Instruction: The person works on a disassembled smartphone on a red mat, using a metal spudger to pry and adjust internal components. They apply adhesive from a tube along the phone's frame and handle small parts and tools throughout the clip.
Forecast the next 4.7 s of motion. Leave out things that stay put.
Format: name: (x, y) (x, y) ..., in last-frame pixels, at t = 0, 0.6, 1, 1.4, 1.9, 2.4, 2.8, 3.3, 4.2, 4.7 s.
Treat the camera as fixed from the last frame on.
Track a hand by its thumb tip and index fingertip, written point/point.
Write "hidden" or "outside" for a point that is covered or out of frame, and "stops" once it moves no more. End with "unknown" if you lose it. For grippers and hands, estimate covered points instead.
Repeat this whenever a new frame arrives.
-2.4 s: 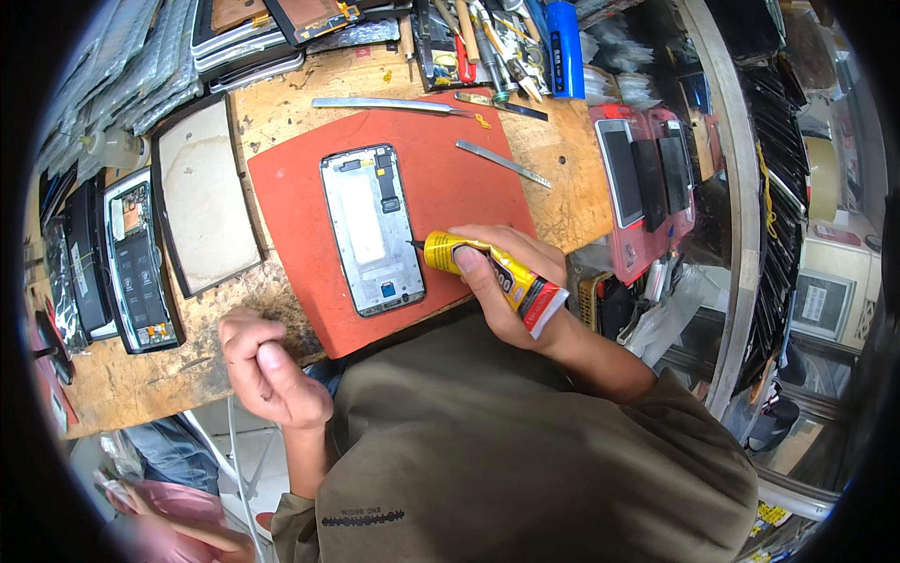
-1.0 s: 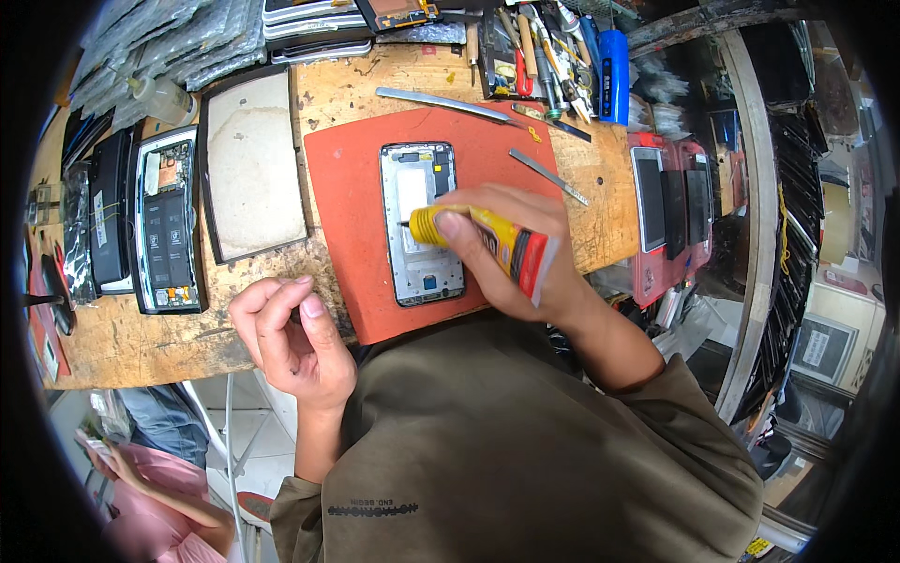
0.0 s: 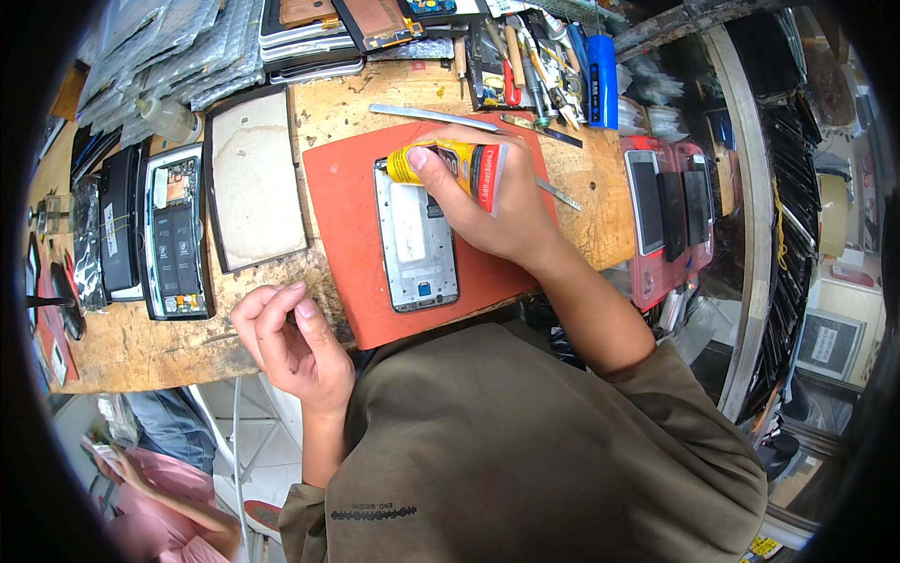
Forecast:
yellow adhesive tube: (447, 167) (477, 264) (544, 240) (515, 238) (599, 146) (491, 166) (568, 143) (562, 154) (558, 201) (552, 220)
small black tube cap: hidden (290, 311) (305, 309) (313, 275) (327, 225) (320, 231) (387, 184) (452, 174) (441, 214) (447, 215)
left hand: (299, 302)/(293, 285) (302, 303)/(291, 282) (298, 309)/(300, 287) (296, 301)/(288, 281) (323, 237)/(305, 219) (321, 241)/(304, 223) (373, 196)/(371, 177) (435, 179)/(434, 160) (432, 185)/(434, 222) (449, 215)/(449, 232)
right hand: (419, 157)/(417, 159) (439, 254)/(435, 246) (501, 227)/(487, 227) (494, 220)/(487, 216) (580, 145)/(560, 124) (475, 162)/(473, 148) (544, 148)/(517, 126) (550, 159)/(509, 141) (492, 226)/(501, 169) (488, 243)/(491, 188)

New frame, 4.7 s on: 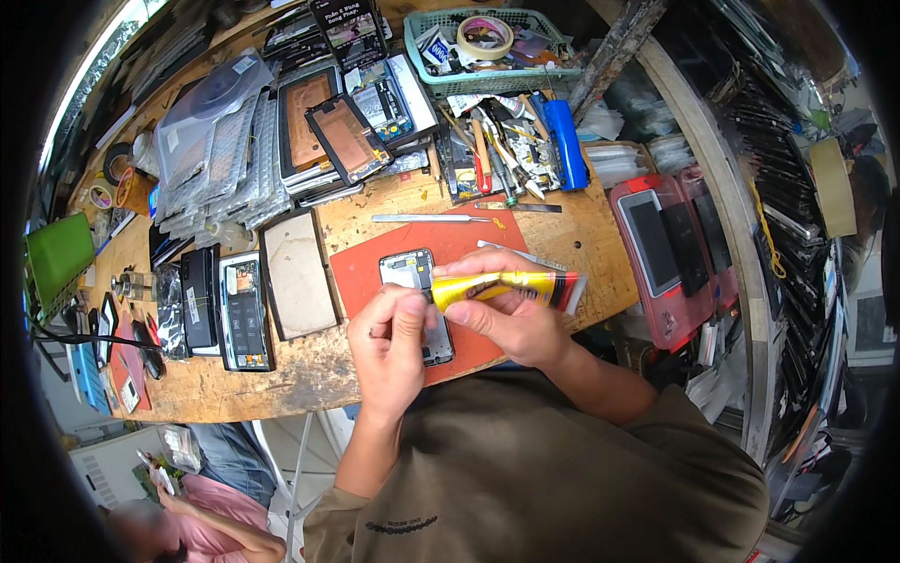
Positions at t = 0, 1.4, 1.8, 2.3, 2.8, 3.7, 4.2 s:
left hand: (419, 296)/(429, 308) (395, 330)/(386, 238) (408, 64)/(397, 64) (503, 30)/(498, 23) (503, 26)/(506, 18) (505, 52)/(499, 50) outside
right hand: (452, 313)/(448, 273) (449, 138)/(455, 132) (460, 128)/(462, 130) (458, 126)/(470, 124) (457, 128)/(470, 137) (492, 116)/(499, 118) (490, 114)/(497, 112)

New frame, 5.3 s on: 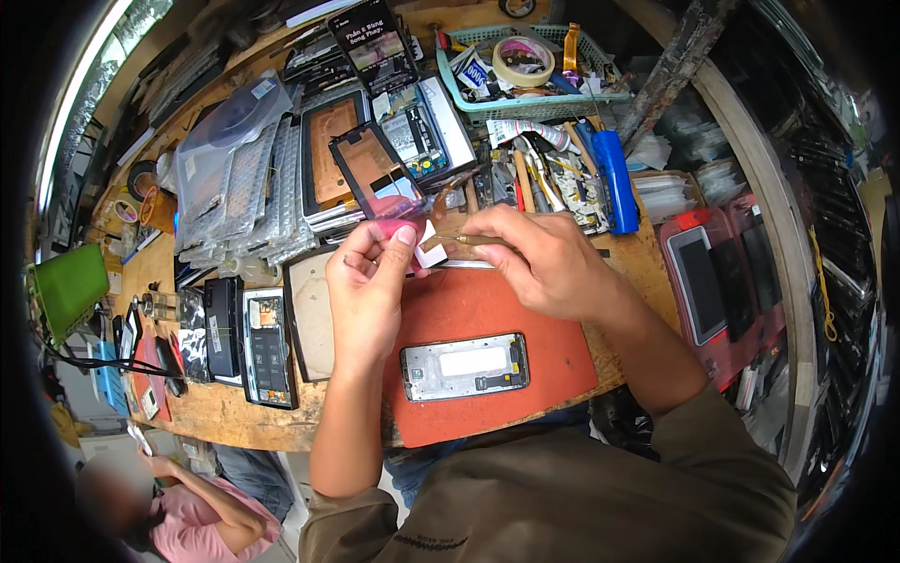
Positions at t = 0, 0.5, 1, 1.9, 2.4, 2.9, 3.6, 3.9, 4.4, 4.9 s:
clear pink film with orange strip: (422, 225) (438, 223) (437, 226) (446, 236) (447, 227) (457, 220) (458, 226) (460, 219) (440, 215) (451, 205)
thin brown-handled blade tool: (471, 239) (467, 241) (499, 244) (474, 268) (470, 259) (472, 248) (473, 263) (475, 252) (624, 115) (498, 214)
left hand: (407, 227)/(416, 226) (421, 235)/(425, 233) (418, 235)/(425, 238) (444, 251)/(448, 247) (431, 241)/(441, 234) (451, 249)/(424, 206) (448, 273)/(433, 221) (453, 256)/(432, 203) (435, 255)/(402, 217) (451, 244)/(421, 201)
right hand: (488, 250)/(473, 230) (479, 249)/(473, 229) (485, 241)/(494, 245) (480, 276)/(495, 262) (478, 268)/(490, 255) (479, 243)/(489, 231) (486, 263)/(495, 254) (484, 256)/(492, 254) (615, 118)/(593, 150) (458, 221)/(452, 230)

